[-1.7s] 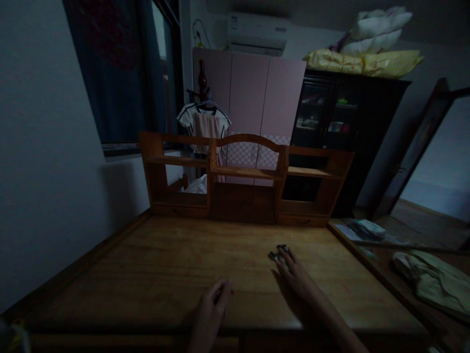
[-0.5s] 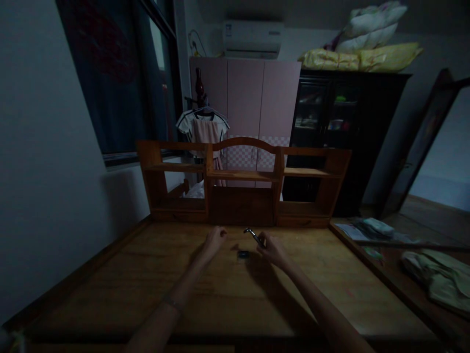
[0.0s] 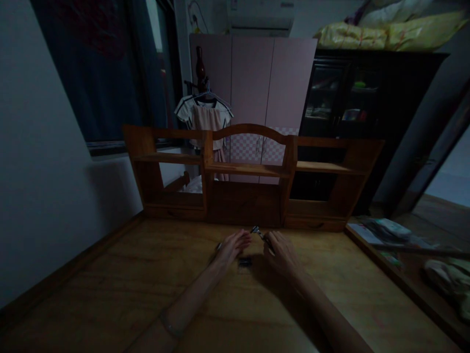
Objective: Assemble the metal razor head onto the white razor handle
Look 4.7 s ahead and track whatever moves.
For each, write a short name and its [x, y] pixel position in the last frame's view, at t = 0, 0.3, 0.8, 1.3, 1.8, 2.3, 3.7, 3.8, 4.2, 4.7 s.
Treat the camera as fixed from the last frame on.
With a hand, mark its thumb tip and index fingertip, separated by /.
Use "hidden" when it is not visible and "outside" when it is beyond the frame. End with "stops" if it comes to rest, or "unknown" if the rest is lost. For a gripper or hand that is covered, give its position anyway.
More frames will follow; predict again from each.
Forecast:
metal razor handle: [266, 241] [262, 244] [262, 244] [263, 245] [262, 246] [259, 247] [282, 235] [284, 236] stops
dark razor blade cartridge: [254, 229] [249, 236] [250, 236] [250, 237] [250, 238] [253, 243] [251, 239] [251, 239] [248, 261] [249, 266]
left hand: [243, 231]/[248, 234] [245, 235]/[249, 235] [248, 239]/[252, 237] [246, 240]/[250, 238] [249, 240]/[251, 238] [251, 243]/[254, 242] [250, 241]/[248, 240] [251, 241]/[248, 239] [250, 263]/[248, 261] [251, 267]/[250, 265]
right hand: [268, 246]/[264, 244] [265, 248]/[260, 247] [266, 248]/[261, 247] [266, 249]/[261, 249] [263, 250]/[261, 250] [261, 246]/[262, 259] [283, 229]/[280, 241] [285, 229]/[280, 241] [286, 229]/[281, 241] [289, 230]/[282, 241]

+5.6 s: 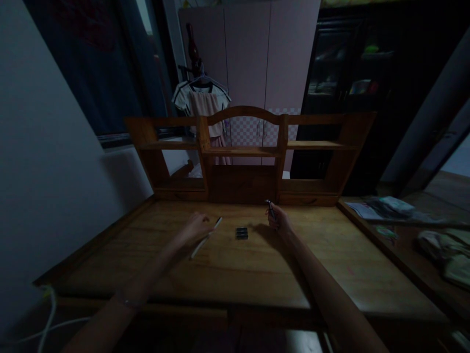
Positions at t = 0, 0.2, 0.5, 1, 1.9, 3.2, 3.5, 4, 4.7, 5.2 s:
metal razor handle: [271, 210] [269, 211] [270, 211] [262, 212] stops
white toothbrush: [206, 237] [207, 238] [217, 212] [220, 200] [227, 203] [233, 205] stops
left hand: [214, 227]/[211, 223] [206, 241]/[203, 239] [222, 215]/[222, 215] [226, 207]/[229, 205] [230, 213]/[235, 202] [234, 214]/[239, 204] stops
right hand: [273, 205]/[268, 214] [271, 206]/[266, 215] [271, 207]/[266, 214] [262, 208]/[257, 209] [262, 209]/[254, 213] stops

